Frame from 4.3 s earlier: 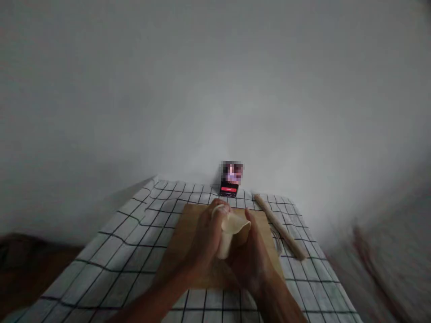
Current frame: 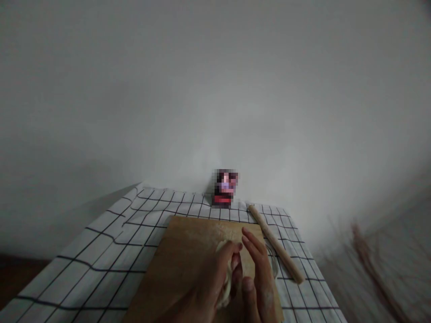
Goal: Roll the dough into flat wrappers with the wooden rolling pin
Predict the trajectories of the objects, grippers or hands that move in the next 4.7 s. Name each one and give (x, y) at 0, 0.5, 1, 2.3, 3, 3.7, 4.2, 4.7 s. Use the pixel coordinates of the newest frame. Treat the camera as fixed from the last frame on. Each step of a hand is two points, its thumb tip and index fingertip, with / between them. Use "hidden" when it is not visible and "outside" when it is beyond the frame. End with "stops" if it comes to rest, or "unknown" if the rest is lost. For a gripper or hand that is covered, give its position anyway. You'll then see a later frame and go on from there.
pale dough piece: (226, 276) (267, 254) hidden (210, 190) (209, 192) (210, 254) (258, 247) (240, 260)
left hand: (238, 256)/(239, 257) (233, 228)/(245, 232) (264, 282)/(262, 244) (217, 181)/(219, 181) (218, 181)/(219, 181) (224, 225)/(220, 238) (229, 222)/(255, 247) (255, 261)/(259, 239)
right hand: (250, 281)/(248, 242) (265, 240)/(261, 239) (274, 243)/(242, 236) (236, 193)/(235, 183) unknown

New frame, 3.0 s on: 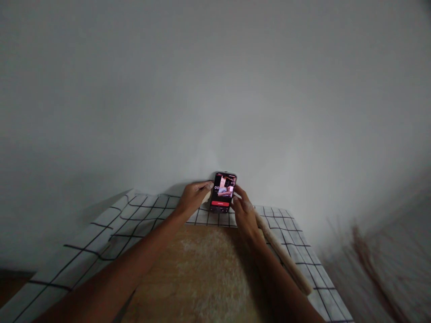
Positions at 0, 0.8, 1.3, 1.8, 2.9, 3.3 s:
pale dough piece: (207, 196) (208, 268) (261, 258) (243, 275) (240, 282) (267, 290)
left hand: (215, 185)/(217, 185) (223, 234)/(219, 249) (228, 231)/(258, 259) (260, 277)/(263, 249) (243, 246)/(257, 257) (258, 273)/(251, 235)

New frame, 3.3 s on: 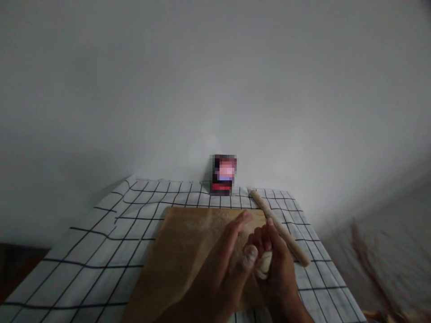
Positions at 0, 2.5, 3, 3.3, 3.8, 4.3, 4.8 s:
pale dough piece: (264, 264) (231, 237) (206, 237) (207, 234) (187, 234) (195, 244) (216, 255)
left hand: (255, 250)/(249, 215) (246, 238)/(242, 245) (210, 225)/(220, 211) (211, 242)/(215, 220) (193, 245)/(193, 222) (199, 259)/(201, 226) (225, 266)/(225, 242)
right hand: (270, 221)/(264, 247) (282, 224)/(282, 224) (281, 222)/(281, 224) (280, 222)/(280, 223) (273, 227)/(271, 230) (281, 236)/(278, 242) (246, 223)/(241, 225)

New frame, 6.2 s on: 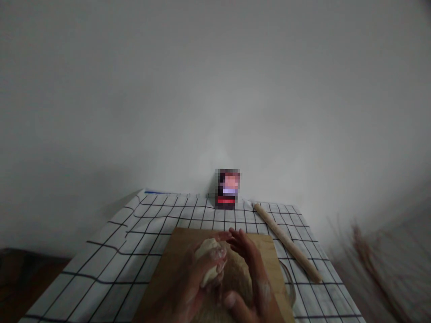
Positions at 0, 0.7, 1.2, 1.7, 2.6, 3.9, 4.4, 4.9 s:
pale dough piece: (209, 260) (227, 261) (245, 249) (230, 246) hidden (254, 259) (242, 246) (244, 274)
wooden rolling pin: (288, 243) (288, 243) (288, 243) (288, 243) (298, 235) (299, 241) (302, 238) (301, 237)
left hand: (223, 248)/(224, 238) (236, 245)/(242, 252) (242, 236)/(252, 236) (228, 254)/(230, 241) unknown
right hand: (229, 300)/(240, 236) (233, 269)/(233, 242) (244, 262)/(246, 236) (253, 253)/(241, 245) (302, 246)/(300, 248) (301, 248)/(298, 247) stops

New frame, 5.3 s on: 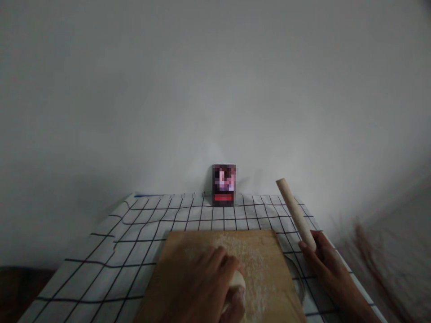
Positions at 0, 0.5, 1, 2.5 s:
pale dough piece: (234, 284) (231, 294) (225, 314) (228, 291)
wooden rolling pin: (302, 227) (306, 230) (271, 266) (310, 240)
left hand: (238, 289)/(243, 276) (288, 275)/(283, 229) (195, 250)/(214, 238) (235, 300)/(236, 250)
right hand: (302, 244)/(303, 241) (304, 245)/(304, 243) (287, 283)/(304, 292) (327, 234)/(327, 266)

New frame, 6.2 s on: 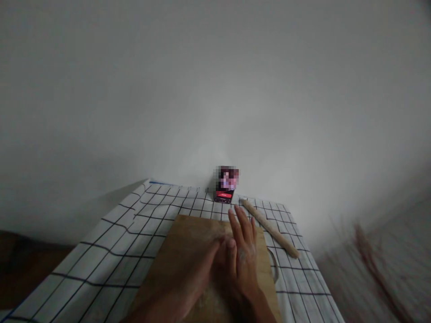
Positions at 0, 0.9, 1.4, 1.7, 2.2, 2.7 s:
pale dough piece: hidden (205, 245) (195, 261) (208, 253) (220, 253) (217, 243)
left hand: (227, 235)/(236, 238) (215, 236)/(220, 231) (211, 228)/(204, 248) (205, 222)/(224, 220) unknown
right hand: (229, 241)/(229, 214) (236, 236)/(226, 223) (231, 237)/(220, 231) (231, 233)/(213, 230) (231, 233)/(213, 250) (237, 235)/(221, 242)

